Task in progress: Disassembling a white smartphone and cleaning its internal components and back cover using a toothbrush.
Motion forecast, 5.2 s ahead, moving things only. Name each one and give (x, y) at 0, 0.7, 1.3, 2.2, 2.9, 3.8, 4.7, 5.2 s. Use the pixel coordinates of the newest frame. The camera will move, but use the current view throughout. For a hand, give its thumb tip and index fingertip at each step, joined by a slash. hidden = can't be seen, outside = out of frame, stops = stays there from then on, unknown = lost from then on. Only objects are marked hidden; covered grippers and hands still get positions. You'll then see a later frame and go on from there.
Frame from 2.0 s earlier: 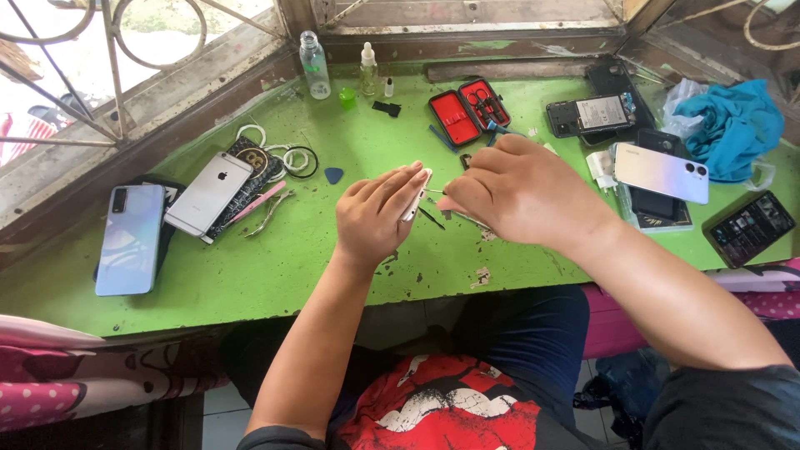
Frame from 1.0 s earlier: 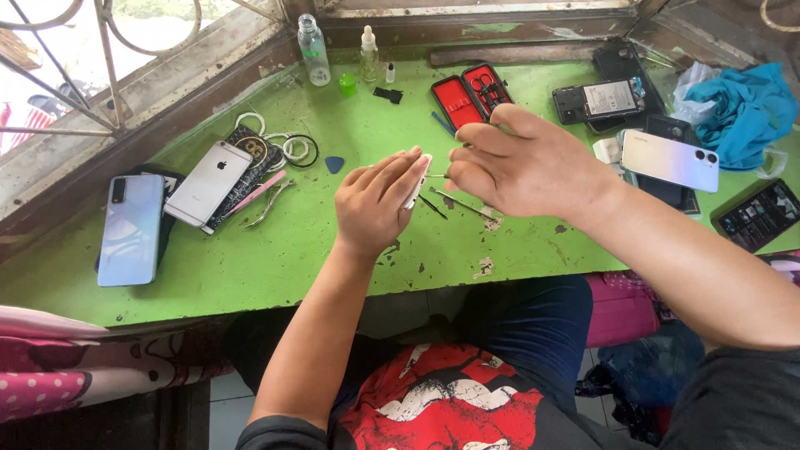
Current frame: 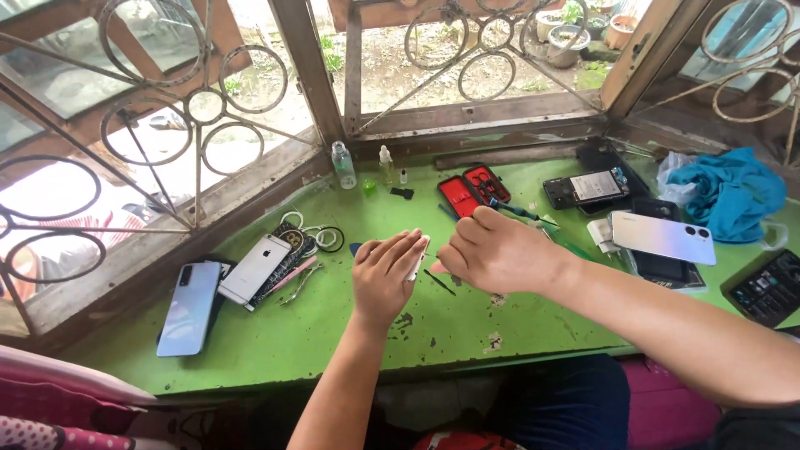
white and gold smartphone: (418, 257) (420, 262) (417, 256) (371, 252) (368, 251) (394, 255) stops
small black-handled screwdriver: (431, 254) (434, 260) (435, 250) (486, 187) (473, 193) (406, 240) (407, 240) hidden
left hand: (418, 253)/(429, 241) (421, 258)/(432, 244) (414, 248)/(427, 236) (376, 251)/(371, 239) (374, 250)/(369, 238) (401, 256)/(398, 243) stops
right hand: (439, 259)/(469, 257) (446, 261)/(453, 252) (447, 237)/(475, 264) (486, 194)/(486, 171) (475, 206)/(468, 183) (401, 252)/(398, 224) (401, 253)/(398, 240) (403, 259)/(392, 242)

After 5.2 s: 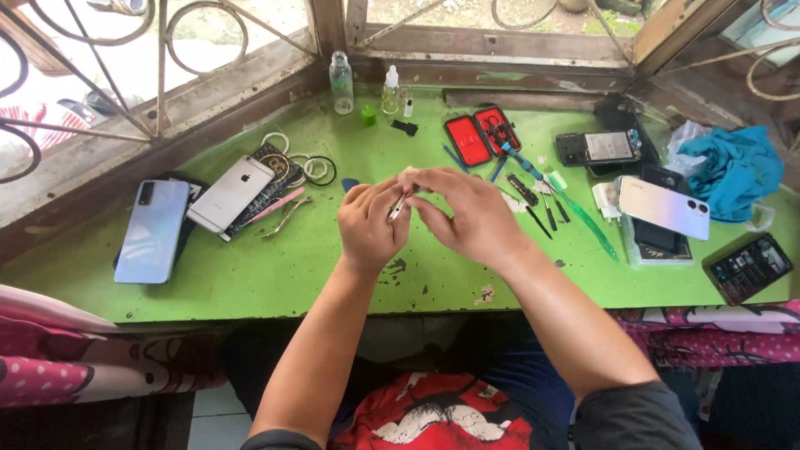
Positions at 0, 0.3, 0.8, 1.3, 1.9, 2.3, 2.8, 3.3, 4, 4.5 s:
white and gold smartphone: (400, 200) (408, 196) stops
small black-handled screwdriver: hidden hidden hidden (435, 200) (428, 205) (429, 203) (431, 201) (430, 206) (420, 201) (419, 204)
left hand: (406, 199)/(408, 191) (410, 197)/(414, 187) (414, 198)/(425, 188) stops
right hand: (415, 203)/(407, 183) (434, 199)/(428, 198) (422, 212)/(452, 199) (440, 213)/(460, 183) (445, 205)/(451, 198) (437, 215)/(447, 201) (435, 204)/(452, 192) (447, 208)/(466, 206) (438, 202)/(447, 194) (438, 209)/(437, 195)

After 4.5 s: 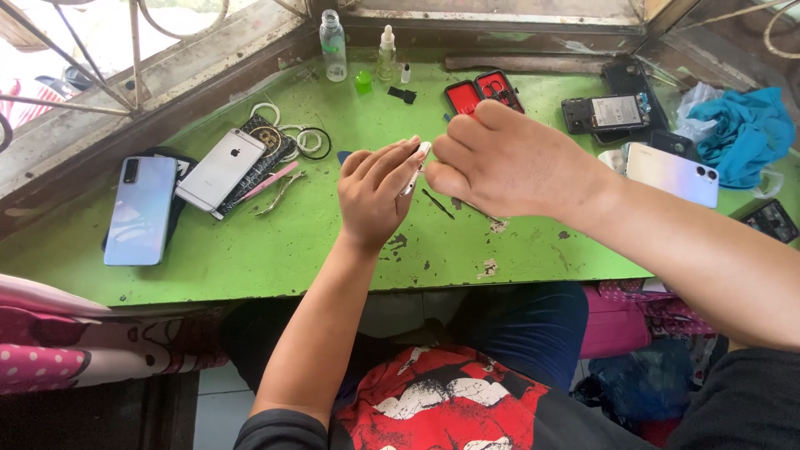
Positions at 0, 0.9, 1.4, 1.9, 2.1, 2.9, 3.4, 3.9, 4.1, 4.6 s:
white and gold smartphone: (416, 169) (418, 171) (412, 164) (421, 160) (417, 159) (425, 168) (446, 196) (455, 188) (431, 183) (417, 182)
small black-handled screwdriver: (424, 171) (428, 174) (423, 166) (443, 148) (451, 141) (525, 182) stops
left hand: (416, 166)/(428, 155) (421, 169)/(427, 160) (409, 162)/(420, 149) (421, 157)/(426, 145) (419, 153)/(423, 143) (427, 171)/(421, 157) (456, 189)/(435, 182) (464, 184)/(447, 175) (484, 203)/(443, 168) (428, 176)/(435, 157)
right hand: (444, 177)/(442, 162) (457, 158)/(446, 167) (419, 172)/(474, 165) (427, 143)/(489, 177) (453, 117)/(495, 161) (486, 191)/(490, 168) (452, 210)/(454, 202) (464, 202)/(462, 195) (457, 206)/(460, 197) (598, 199)/(602, 190)

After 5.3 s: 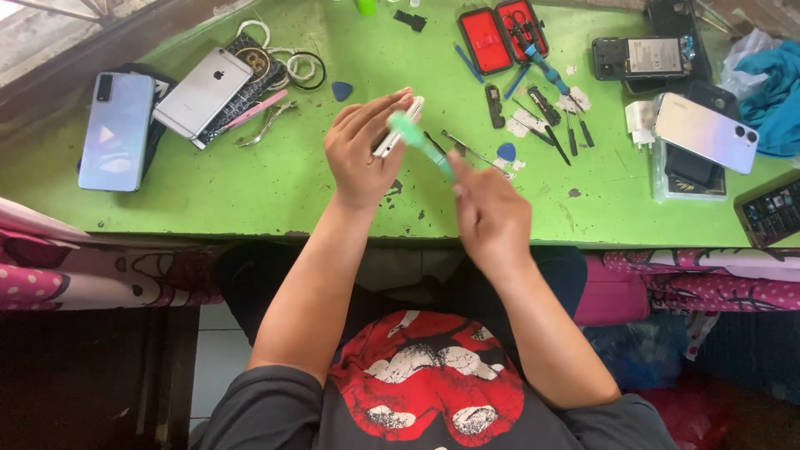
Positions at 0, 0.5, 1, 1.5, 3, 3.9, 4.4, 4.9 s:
white and gold smartphone: (398, 129) (407, 132) (412, 133) (417, 143) (414, 147) (410, 148) (405, 138) (418, 140)
green toothbrush: (428, 148) (438, 150) (462, 164) (460, 165) (477, 131) (460, 147) (575, 144) (461, 137)
left hand: (408, 118)/(410, 109) (421, 124)/(421, 113) (430, 129)/(428, 119) (426, 133)/(426, 133) (430, 135)/(425, 134) (432, 135)/(425, 133) (418, 136)/(418, 119) (432, 138)/(426, 126)
right hand: (464, 184)/(451, 162) (472, 187)/(460, 166) (496, 167)/(481, 161) (489, 158)/(495, 159) (508, 140)/(506, 164) (483, 159)/(485, 169) (595, 177)/(581, 166) (483, 185)/(471, 154)

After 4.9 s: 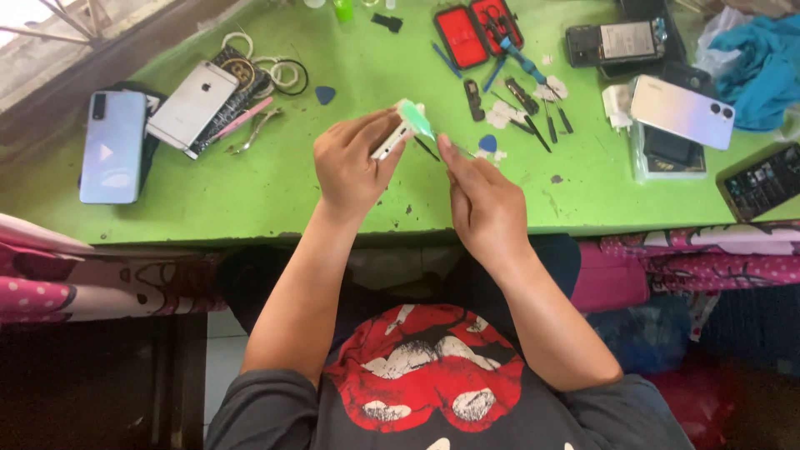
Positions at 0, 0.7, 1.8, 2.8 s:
white and gold smartphone: (394, 136) (390, 136) (350, 159) (340, 152)
green toothbrush: (428, 130) (428, 135) (433, 106) (423, 110)
left hand: (407, 133)/(401, 122) (404, 132)/(398, 125) (384, 166)/(376, 115) (339, 12)/(308, 12)
right hand: (459, 175)/(443, 146) (463, 185)/(447, 154) (448, 126)/(447, 119) (446, 131)/(445, 110)

